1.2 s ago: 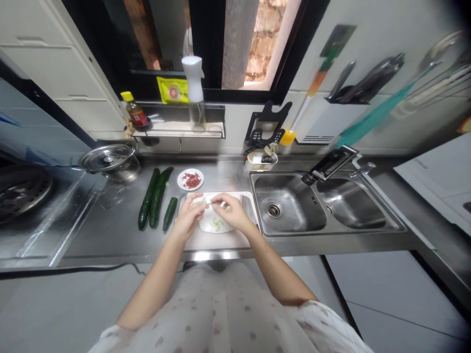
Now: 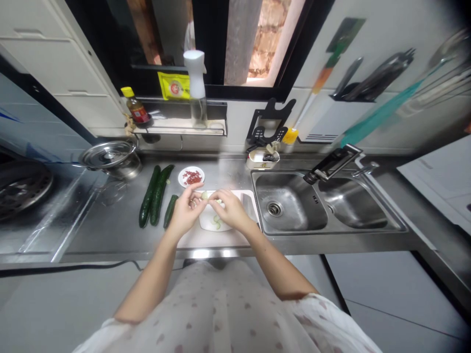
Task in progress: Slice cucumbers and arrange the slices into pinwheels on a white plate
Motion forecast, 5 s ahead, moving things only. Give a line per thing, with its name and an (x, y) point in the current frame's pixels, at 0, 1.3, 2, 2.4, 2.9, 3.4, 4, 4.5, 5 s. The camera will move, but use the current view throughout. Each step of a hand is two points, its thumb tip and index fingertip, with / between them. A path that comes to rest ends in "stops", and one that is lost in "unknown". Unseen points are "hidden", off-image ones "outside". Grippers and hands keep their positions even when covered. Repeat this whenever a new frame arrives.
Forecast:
thin pale green cucumber slice: (205, 197) (208, 205) (208, 205) (208, 207) (207, 209) stops
left hand: (207, 201)/(203, 184) (204, 207)/(207, 202) (203, 208)/(207, 204) stops
right hand: (211, 200)/(210, 202) (211, 209)/(210, 212) (209, 207)/(208, 209) (212, 208)/(210, 210) (210, 213)/(207, 210) (210, 213)/(208, 212) stops

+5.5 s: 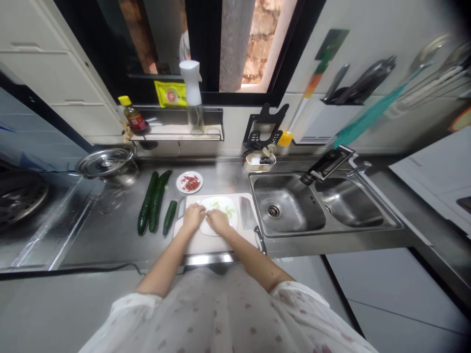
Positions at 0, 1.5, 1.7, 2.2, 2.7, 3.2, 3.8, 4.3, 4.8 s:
thin pale green cucumber slice: hidden (191, 206) (190, 206) (189, 205) (205, 203) (212, 200) (213, 205) stops
left hand: (205, 212)/(205, 211) (191, 209)/(189, 209) (192, 209)/(189, 209) (192, 207)/(192, 207) (205, 203)/(201, 199) (213, 207)/(208, 200) (209, 199)/(218, 208) (212, 208)/(210, 197) (211, 209)/(206, 203)
right hand: (208, 216)/(208, 215) (222, 224)/(219, 226) (223, 225)/(220, 227) (224, 226)/(221, 228) (223, 213)/(220, 212) (216, 202)/(213, 200) (216, 200)/(216, 203) (216, 204)/(217, 209) (214, 204)/(216, 208)

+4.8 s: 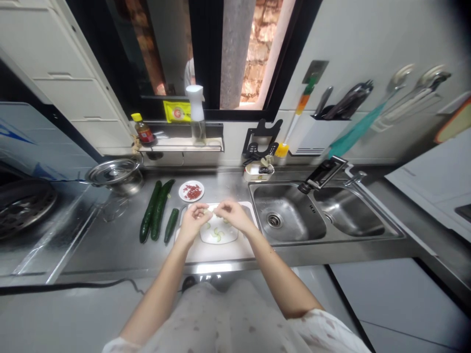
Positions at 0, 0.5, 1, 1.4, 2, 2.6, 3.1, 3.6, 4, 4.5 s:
thin pale green cucumber slice: (212, 209) (210, 216) stops
left hand: (212, 213)/(207, 208) (207, 215)/(204, 213) (204, 221)/(204, 221) (203, 221)/(204, 222) (202, 221)/(203, 222) (206, 227)/(209, 225) stops
right hand: (215, 209)/(217, 213) (215, 210)/(214, 213) (213, 216)/(211, 219) stops

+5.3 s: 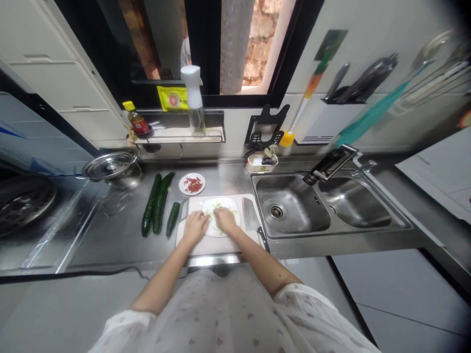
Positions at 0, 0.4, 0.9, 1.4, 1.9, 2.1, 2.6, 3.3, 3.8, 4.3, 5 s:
small red chili piece: hidden hidden hidden hidden hidden hidden (192, 186) (197, 188) (213, 186) (217, 186) (223, 194)
left hand: (208, 220)/(209, 216) (210, 220)/(210, 218) (203, 212)/(204, 208) unknown
right hand: (216, 214)/(215, 215) (218, 216)/(217, 218) (227, 222)/(223, 220) (236, 225)/(232, 224) (239, 224)/(235, 224) (238, 224)/(234, 223) (234, 223)/(230, 224) (234, 217)/(230, 219) (223, 190)/(221, 191) (220, 189)/(219, 190) (224, 195)/(223, 197)

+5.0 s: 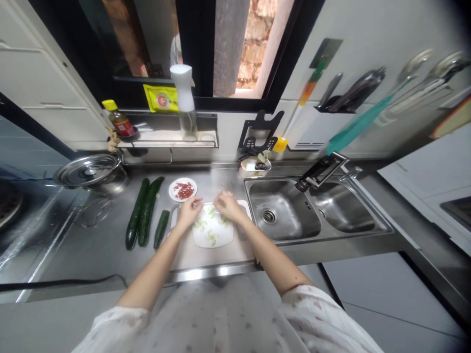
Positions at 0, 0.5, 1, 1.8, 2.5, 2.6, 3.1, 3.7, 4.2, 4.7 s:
small red chili piece: (215, 202) (212, 208) stops
left hand: (201, 204)/(202, 200) (205, 210)/(206, 209) (209, 209)/(208, 209) (209, 209)/(208, 208) (209, 209)/(208, 208) (209, 209)/(208, 208) (200, 210)/(201, 209) (182, 204)/(182, 203) (183, 196)/(180, 197) (184, 194)/(181, 197)
right hand: (216, 203)/(215, 205) (213, 209)/(214, 212) (213, 209)/(214, 212) (213, 210)/(213, 211) (213, 209)/(213, 209) (213, 209)/(213, 209) (221, 207)/(219, 207) (224, 230)/(221, 231) (228, 229)/(224, 230) (228, 229)/(224, 230)

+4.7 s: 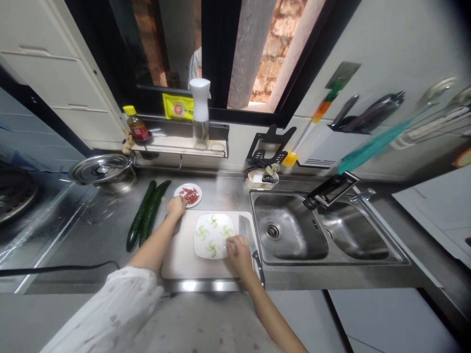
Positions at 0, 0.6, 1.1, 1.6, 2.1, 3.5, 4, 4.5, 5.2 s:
small red chili piece: hidden hidden hidden hidden (189, 202) (184, 199) (198, 202) (208, 212) (224, 218)
right hand: (230, 242)/(226, 243) (229, 244)/(225, 244) (229, 245)/(225, 245) (228, 244)/(224, 244) (228, 244)/(224, 246) (201, 210)/(198, 208) (201, 202)/(197, 200) (208, 212)/(207, 212) (225, 218)/(224, 221)

